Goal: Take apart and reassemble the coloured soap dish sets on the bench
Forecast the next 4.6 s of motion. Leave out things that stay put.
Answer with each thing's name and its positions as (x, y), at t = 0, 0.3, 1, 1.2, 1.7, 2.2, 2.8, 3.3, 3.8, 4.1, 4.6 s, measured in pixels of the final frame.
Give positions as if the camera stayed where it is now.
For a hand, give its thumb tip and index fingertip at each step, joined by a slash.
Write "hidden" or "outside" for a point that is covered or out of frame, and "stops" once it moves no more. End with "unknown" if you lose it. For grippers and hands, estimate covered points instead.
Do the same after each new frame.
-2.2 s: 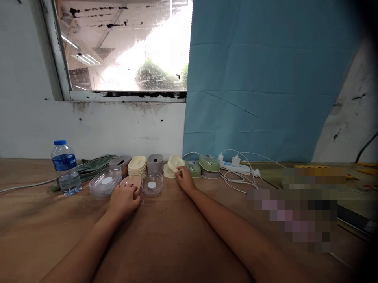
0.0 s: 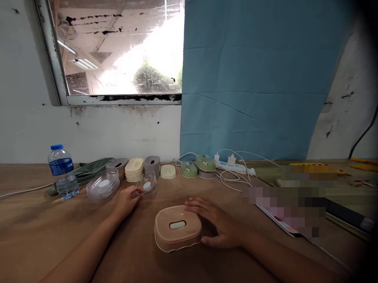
pink slotted soap dish body: (178, 226) (178, 226) (178, 227) (178, 227) (178, 231) (177, 231) (182, 218) (189, 207) (188, 207) (188, 207) (187, 212)
cream soap dish tray: (178, 248) (178, 248) (179, 248) (179, 248) (179, 253) (177, 252) (181, 234) (185, 219) (186, 219) (185, 219) (184, 226)
clear lid with sticker: (147, 186) (149, 175) (179, 207) (180, 206) (178, 221) (177, 223) (182, 210) (188, 199) (188, 198) (188, 198) (187, 204)
left hand: (143, 194)/(144, 194) (142, 187)/(140, 185) (160, 219)/(163, 208) (159, 214)/(160, 206) (160, 238)/(169, 216) (156, 240)/(167, 217) (160, 228)/(167, 203) (157, 218)/(164, 199) (155, 212)/(161, 206) (153, 208)/(158, 206) (151, 206)/(153, 208)
right hand: (202, 245)/(186, 210) (203, 237)/(188, 209) (198, 230)/(189, 202) (198, 226)/(189, 200) (202, 251)/(186, 212) (201, 252)/(186, 215) (201, 242)/(191, 209) (198, 230)/(195, 200) (205, 229)/(188, 202) (204, 229)/(189, 201) (205, 234)/(188, 208)

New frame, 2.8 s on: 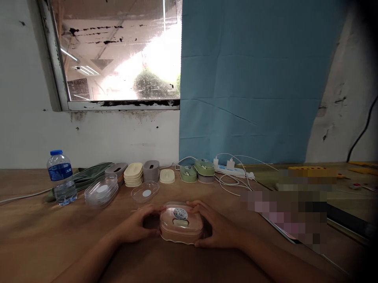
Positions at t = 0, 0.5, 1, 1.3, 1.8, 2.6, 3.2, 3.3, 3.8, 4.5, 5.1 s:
pink slotted soap dish body: (181, 224) (188, 213) (187, 213) (187, 213) (186, 218) (183, 194) (187, 168) stops
cream soap dish tray: (180, 241) (184, 226) (184, 226) (184, 225) (183, 232) hidden hidden hidden hidden hidden hidden
clear lid with sticker: (181, 216) (187, 204) (187, 204) (186, 204) (186, 210) (182, 187) (185, 164) (185, 163) (188, 163) stops
cream soap dish tray: (167, 176) (167, 176) (167, 176) (167, 176) (167, 176) (167, 176) (167, 176) (167, 176) (164, 175) (178, 220) (178, 219)
left hand: (158, 235)/(166, 209) (155, 225)/(162, 205) (154, 218)/(160, 212) (151, 214)/(156, 212) (150, 212)/(152, 214) (147, 213)/(150, 215) (148, 215)/(150, 216) (148, 215)/(150, 216) (147, 213)/(150, 213) (138, 207)/(146, 198) (145, 189)/(142, 175)
right hand: (200, 249)/(190, 215) (197, 237)/(194, 205) (204, 235)/(187, 207) (204, 235)/(188, 207) (204, 241)/(187, 214) (191, 208)/(181, 191) (184, 174)/(182, 162) (183, 174)/(183, 162) (168, 181)/(167, 176) (201, 224)/(195, 226) (199, 218)/(191, 222)

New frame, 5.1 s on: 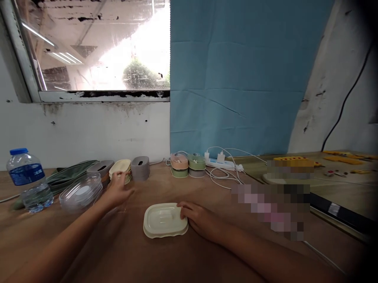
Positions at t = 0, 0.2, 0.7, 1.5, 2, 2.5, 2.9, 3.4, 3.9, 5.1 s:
cream soap dish tray: (165, 219) (166, 220) (166, 220) (166, 235) (166, 237) (170, 252) (170, 252) (170, 251) (172, 250) (169, 255)
grey slotted soap dish body: (140, 164) (142, 163) (145, 160) (166, 217) (166, 218) (170, 230) (170, 230) (170, 230) (171, 229) (170, 232)
clear lid with sticker: hidden hidden hidden (106, 203) (111, 199) (153, 197) (164, 217) (169, 219) stops
left hand: (132, 188)/(129, 173) (146, 171)/(144, 160) (144, 171)/(147, 167) (143, 225)/(156, 227) (118, 207)/(116, 211) (134, 194)/(141, 196) (145, 202)/(152, 212) (151, 218)/(154, 207) (156, 229)/(156, 213) (149, 246)/(156, 213)
right hand: (189, 216)/(180, 221) (187, 216)/(179, 219) (190, 211)/(180, 193) (189, 239)/(179, 222) (189, 238)/(180, 224) (188, 218)/(181, 199) (186, 234)/(174, 208) (191, 243)/(182, 215) (195, 246)/(183, 214) (195, 257)/(176, 220)

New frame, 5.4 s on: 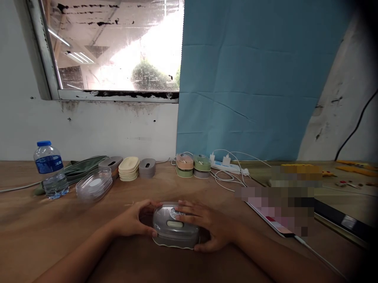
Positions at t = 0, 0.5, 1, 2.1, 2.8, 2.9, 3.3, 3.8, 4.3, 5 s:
cream soap dish tray: (175, 247) (167, 216) hidden hidden hidden hidden hidden hidden hidden hidden
grey slotted soap dish body: (175, 226) (171, 201) (165, 169) (168, 169) stops
clear lid with sticker: (176, 215) (172, 192) (165, 163) (168, 163) stops
grey slotted soap dish body: (147, 166) (147, 166) (147, 166) (170, 188) (207, 204) (205, 204) (191, 188) (175, 215) stops
cream soap dish tray: (129, 163) (129, 163) (129, 163) (129, 163) (151, 172) (166, 195) (176, 219) (171, 233) stops
left hand: (154, 239)/(162, 208) (140, 193)/(138, 191) (137, 194)/(136, 193) (137, 175)/(137, 171) (148, 185)/(147, 180) (156, 213)/(159, 206) (156, 235)/(163, 217) (160, 242)/(163, 198) (154, 219)/(161, 201) (106, 179)/(106, 168)
right hand: (199, 250)/(177, 218) (183, 215)/(172, 198) (165, 173)/(163, 168) (181, 203)/(174, 197) (215, 222)/(206, 196) (208, 221)/(204, 195) (198, 202)/(194, 181) (191, 234)/(180, 200) (190, 238)/(179, 202) (190, 238)/(179, 203)

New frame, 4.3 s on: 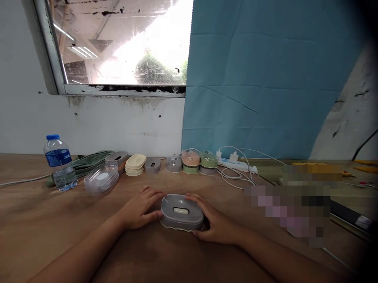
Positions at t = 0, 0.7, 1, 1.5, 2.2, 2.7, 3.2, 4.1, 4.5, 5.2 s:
cream soap dish tray: (180, 229) (180, 229) (180, 229) (183, 230) (181, 230) (183, 231) (184, 235) (183, 237) (182, 237) (175, 225)
clear lid with sticker: (102, 177) (103, 174) (154, 174) (180, 206) (181, 203) (183, 204) (184, 206) (183, 208) (182, 207) (179, 200)
left hand: (161, 214)/(168, 196) (112, 173)/(112, 162) (139, 171)/(132, 167) (163, 191)/(159, 188) (166, 208)/(171, 198) (168, 211)/(174, 197) (168, 234)/(175, 199) (166, 237)/(176, 199) (165, 235)/(175, 199) (154, 191)/(156, 182)
right hand: (198, 233)/(186, 198) (198, 234)/(186, 198) (197, 236)/(187, 196) (198, 228)/(189, 200) (195, 233)/(191, 202) (202, 237)/(193, 203) (203, 241)/(196, 205) (202, 247)/(198, 212) (202, 244)/(197, 208) (195, 235)/(181, 202)

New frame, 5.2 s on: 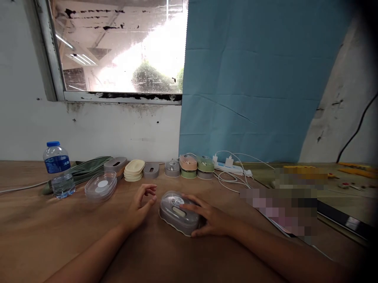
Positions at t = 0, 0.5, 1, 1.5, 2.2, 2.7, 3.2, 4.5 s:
grey slotted soap dish body: (179, 215) (170, 163) (173, 163) stops
clear lid with sticker: (178, 204) (169, 158) (173, 158) stops
grey slotted soap dish body: (151, 170) (151, 170) (150, 169) (165, 190) (203, 199) (208, 191) (202, 194) (183, 216)
cream soap dish tray: (135, 167) (135, 167) (135, 167) (135, 167) (136, 166) (165, 189) (183, 216) (184, 232)
left hand: (155, 196)/(157, 187) (148, 193)/(148, 189) (147, 194)/(147, 191) (142, 192)/(145, 189) (136, 174)/(136, 171) (150, 198)/(157, 193) (162, 230)/(172, 212) (167, 237)/(176, 218)
right hand: (196, 239)/(181, 207) (166, 167)/(168, 157) (150, 178)/(150, 172) (176, 207)/(170, 202) (212, 216)/(216, 207) (214, 203)/(220, 198) (211, 211)/(219, 203) (203, 236)/(196, 219)

